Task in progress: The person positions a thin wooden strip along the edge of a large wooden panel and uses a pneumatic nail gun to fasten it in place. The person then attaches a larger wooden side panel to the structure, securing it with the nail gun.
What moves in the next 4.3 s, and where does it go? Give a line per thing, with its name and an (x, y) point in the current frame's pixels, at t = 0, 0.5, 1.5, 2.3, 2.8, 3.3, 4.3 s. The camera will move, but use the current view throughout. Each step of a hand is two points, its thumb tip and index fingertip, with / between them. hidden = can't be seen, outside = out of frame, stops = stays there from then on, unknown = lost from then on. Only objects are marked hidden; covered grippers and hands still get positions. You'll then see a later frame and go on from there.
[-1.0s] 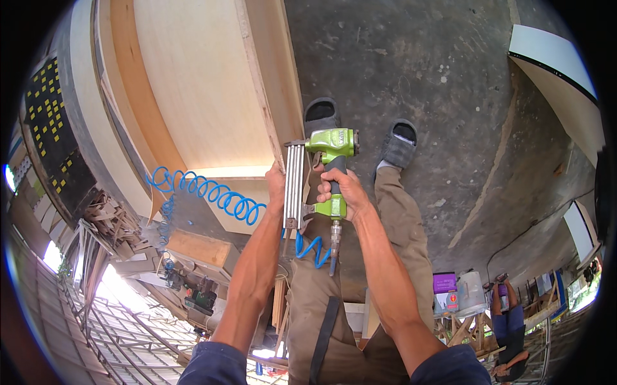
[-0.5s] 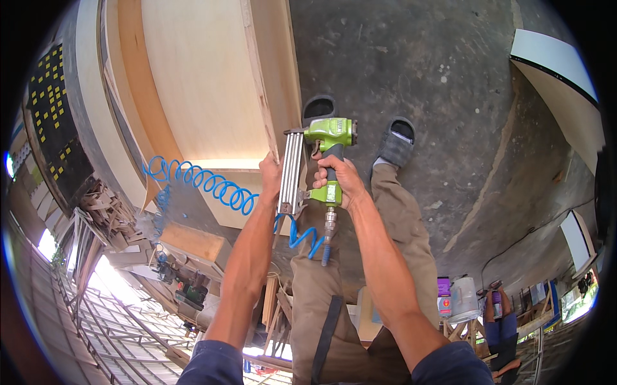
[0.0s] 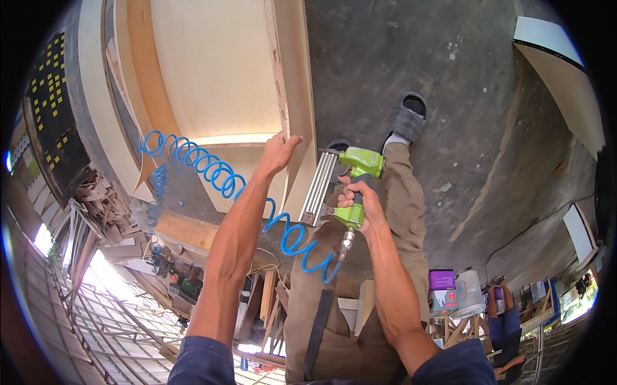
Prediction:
green pneumatic nail gun: (351, 181) (340, 183) (339, 183) (340, 179) (343, 174) (338, 170) (339, 165)
blue coiled air hose: (220, 175) (230, 192) (220, 184) (219, 181) (226, 193) (233, 200) (229, 195)
thin wooden strip: (283, 101) (293, 168) (252, 189) (257, 187) (253, 227) (261, 247) (268, 245)
left hand: (299, 138)/(294, 137) (298, 141)/(291, 144) (297, 134)/(295, 134) (299, 136)/(291, 137) (295, 159)/(287, 156) (301, 169)/(294, 168) (300, 170)/(290, 166)
right hand: (350, 185)/(341, 177) (337, 193)/(331, 183) (339, 192)/(331, 182) (339, 186)/(334, 178) (343, 182)/(336, 172) (339, 182)/(332, 173) (339, 175)/(333, 168)

